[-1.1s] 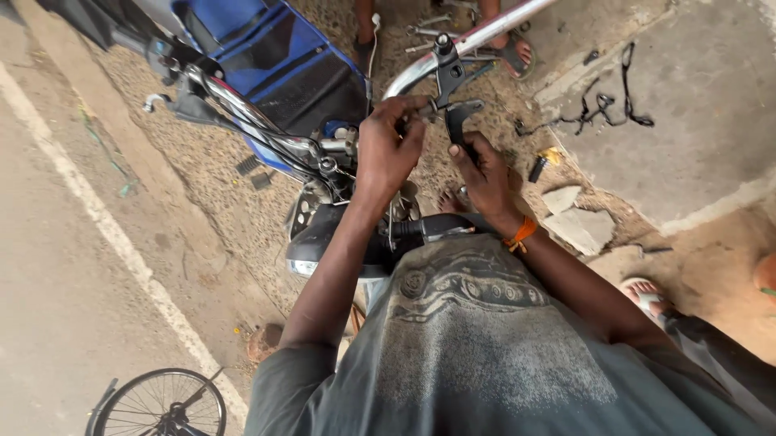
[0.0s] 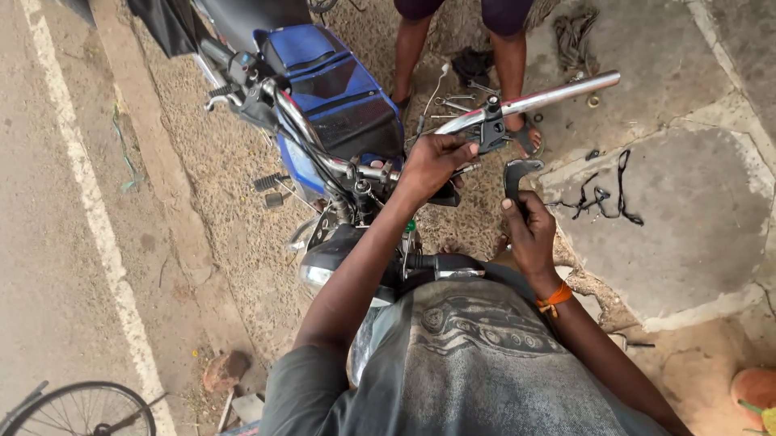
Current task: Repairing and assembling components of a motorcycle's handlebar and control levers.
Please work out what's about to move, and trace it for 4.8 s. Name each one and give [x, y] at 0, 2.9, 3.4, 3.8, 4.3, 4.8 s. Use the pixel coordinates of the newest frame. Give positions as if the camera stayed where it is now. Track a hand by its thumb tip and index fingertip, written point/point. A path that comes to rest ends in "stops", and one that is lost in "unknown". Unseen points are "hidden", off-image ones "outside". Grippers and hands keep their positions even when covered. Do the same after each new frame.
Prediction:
black clutch lever: [515, 197] hidden [491, 203] [491, 200] [485, 197] [486, 195]
black lever mounting bracket: [491, 128] hidden [475, 140] stops
left hand: [475, 150]/[475, 151] [472, 158]/[473, 129] [452, 167]/[462, 154] [454, 164]/[464, 155] [448, 173]/[460, 154] [451, 174]/[462, 152]

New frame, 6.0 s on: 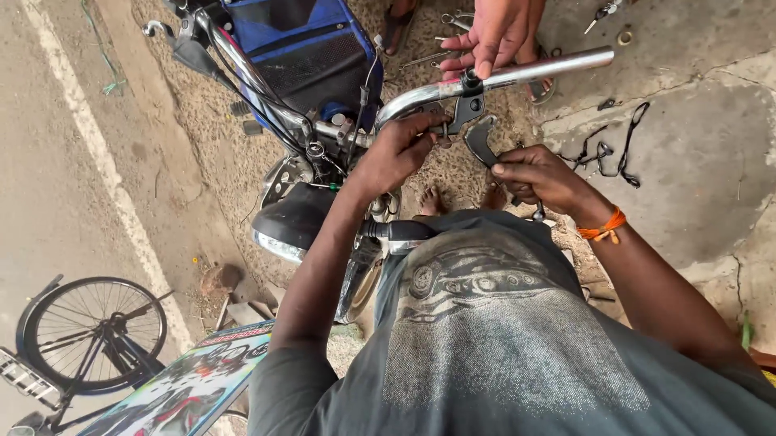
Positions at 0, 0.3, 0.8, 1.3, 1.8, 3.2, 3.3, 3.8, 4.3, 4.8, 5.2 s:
black clutch lever: [497, 165] [492, 163] [486, 164] [471, 163] [485, 162] [477, 164] [478, 164] [483, 171] [483, 164] [483, 163] [489, 151]
left hand: [432, 138]/[447, 118] [436, 143]/[445, 119] [438, 143]/[440, 113] [436, 143]/[443, 120] [435, 121]/[439, 110] [433, 139]/[445, 109] [432, 141]/[444, 110] [434, 140]/[441, 119] [438, 134]/[441, 114] [444, 133]/[442, 114] [437, 133]/[438, 113]
right hand: [498, 168]/[507, 183] [491, 161]/[502, 175] [485, 165]/[486, 183] [471, 173]/[469, 184] [476, 164]/[478, 175] [470, 171]/[472, 182] [471, 171]/[472, 177] [474, 177]/[477, 184] [482, 168]/[484, 185] [482, 167]/[482, 182] [494, 153]/[489, 150]

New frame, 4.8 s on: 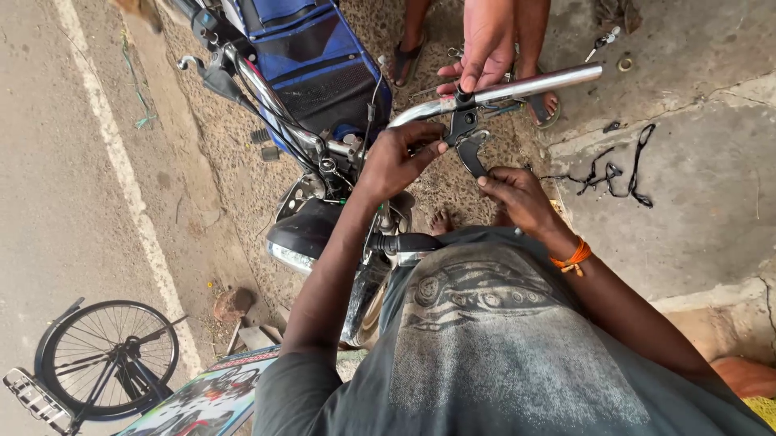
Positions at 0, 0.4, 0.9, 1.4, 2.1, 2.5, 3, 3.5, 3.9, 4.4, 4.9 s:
black clutch lever: [483, 177] [488, 166] [492, 149] [489, 145] [483, 151] [474, 149] [470, 161] [485, 162] [485, 161] [494, 158] [503, 169]
black lever mounting bracket: [463, 119] [453, 118] [452, 115] [447, 119] [440, 124] [432, 123] [430, 135] [448, 134] [449, 132] [457, 124] [466, 134]
clutch cable with rubber boot: [424, 145] hidden hidden hidden hidden hidden hidden [414, 162] [365, 190] [380, 177] [380, 177]
left hand: [444, 148]/[442, 131] [437, 148]/[437, 129] [433, 152]/[433, 131] [436, 150]/[429, 128] [418, 163]/[420, 139] [413, 154]/[410, 137] [417, 164]/[410, 137] [439, 168]/[430, 145] [452, 177]/[425, 154] [455, 156]/[458, 155] [479, 159]/[474, 182]
right hand: [481, 180]/[482, 195] [492, 168]/[488, 165] [494, 153]/[494, 155] [487, 157]/[495, 151] [468, 168]/[478, 146] [461, 165]/[469, 143] [456, 172]/[465, 154] [471, 173]/[482, 153] [476, 171]/[485, 154] [485, 166]/[488, 140] [475, 130]/[464, 107]

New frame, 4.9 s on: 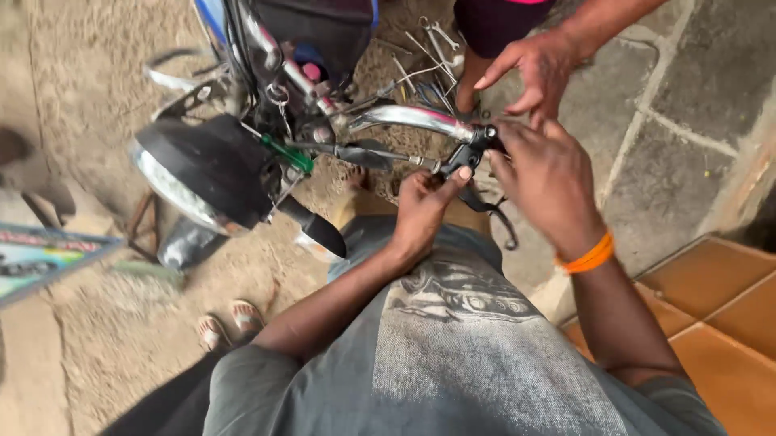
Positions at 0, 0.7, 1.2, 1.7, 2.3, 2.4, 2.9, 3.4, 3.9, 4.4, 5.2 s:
black clutch lever: [479, 203] [350, 263] [360, 247] [364, 235] [331, 237] [346, 230] [371, 262] [412, 230] [443, 207] [466, 189] [398, 248]
black lever mounting bracket: [470, 151] [313, 219] [317, 218] [324, 194] hidden hidden hidden hidden hidden [440, 163] [373, 230]
small metal bolt: hidden hidden hidden hidden hidden hidden hidden hidden hidden [540, 162] [398, 215]
left hand: [462, 181]/[443, 200] [291, 232]/[314, 221] [303, 216]/[326, 219] [308, 201]/[327, 196] [274, 220]/[286, 212] [286, 216]/[294, 208] [307, 256]/[309, 254] unknown
right hand: [491, 157]/[494, 126] [324, 229]/[323, 212] [322, 227]/[322, 216] [403, 192]/[407, 184] [655, 255]/[649, 255] [625, 236]/[621, 237] [539, 139]/[542, 143] [519, 186]/[516, 184] [516, 175]/[520, 176] [534, 163]/[534, 165] [405, 214]/[398, 208]

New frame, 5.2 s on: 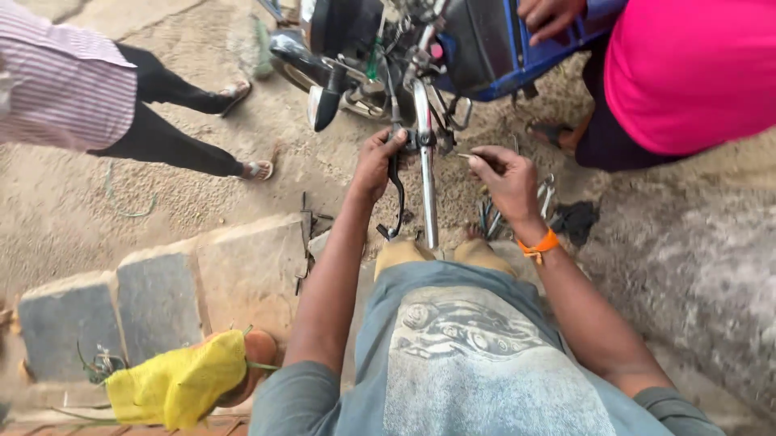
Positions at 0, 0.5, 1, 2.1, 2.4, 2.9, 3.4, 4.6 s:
black clutch lever: [399, 188] [345, 53] [331, 48] [331, 39] [332, 43] [338, 79] [343, 79] hidden
black lever mounting bracket: [416, 139] outside [362, 0] outside outside [361, 32] [372, 28] outside
left hand: [399, 130]/[405, 135] outside/[352, 9] outside outside outside [347, 16]/[354, 27] [358, 14]/[365, 27] outside
right hand: [472, 162]/[473, 151] outside outside outside outside/[395, 15] [385, 24]/[392, 52] [395, 24]/[397, 49] outside/[452, 22]

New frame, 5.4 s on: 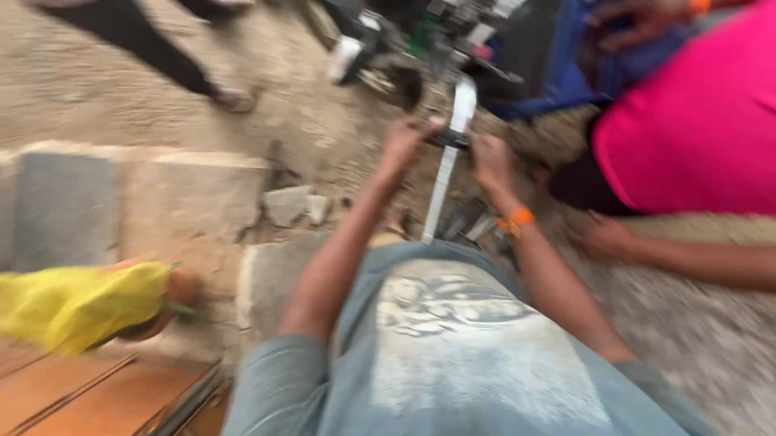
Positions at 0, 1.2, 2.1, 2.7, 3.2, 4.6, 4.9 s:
black clutch lever: hidden [401, 186] [395, 173] hidden hidden [418, 196] [406, 185]
black lever mounting bracket: [447, 137] [431, 141] [430, 131] [439, 120] [442, 141] [460, 156] [446, 145]
chrome motorcycle handlebar: [462, 63] [462, 63] [462, 63] [462, 63] [462, 63] [480, 105] [447, 91]
left hand: [442, 123]/[436, 130] [423, 127]/[421, 134] [422, 119]/[419, 135] [411, 112]/[416, 113] [423, 137]/[421, 129] [440, 156]/[448, 148] [425, 153]/[422, 139]
right hand: [473, 135]/[469, 148] [452, 140]/[454, 149] [492, 202]/[493, 206] [549, 299]/[544, 304] [492, 221]/[489, 222] [445, 223]/[444, 230] [438, 206]/[430, 213]

